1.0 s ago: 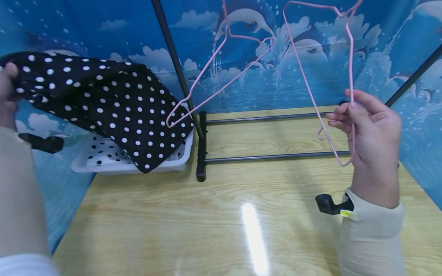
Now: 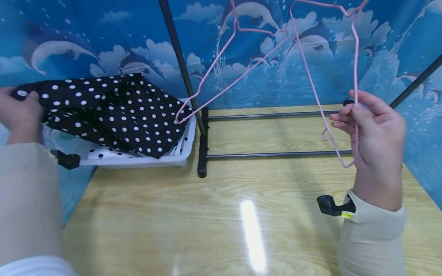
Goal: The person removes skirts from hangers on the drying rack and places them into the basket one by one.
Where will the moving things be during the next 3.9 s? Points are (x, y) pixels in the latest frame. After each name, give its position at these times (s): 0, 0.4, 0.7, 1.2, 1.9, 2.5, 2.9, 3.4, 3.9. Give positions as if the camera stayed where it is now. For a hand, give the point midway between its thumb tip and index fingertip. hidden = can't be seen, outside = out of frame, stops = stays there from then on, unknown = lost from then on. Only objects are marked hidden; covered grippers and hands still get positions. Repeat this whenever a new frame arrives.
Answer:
black skirt with white polka dots: (116, 113) (117, 118) (124, 120) (135, 122) (160, 120) (165, 130) (166, 134) (166, 135) hidden
pink wire hanger: (334, 73) (332, 74) (332, 76) (328, 77) (326, 79) (320, 79) (317, 78) (304, 76) hidden
left hand: (19, 87) (39, 82) (57, 80) (99, 85) (147, 94) (172, 103) (178, 120) (179, 127) unknown
right hand: (353, 94) (350, 96) (348, 98) (344, 100) (342, 101) (335, 101) (332, 100) (316, 97) unknown

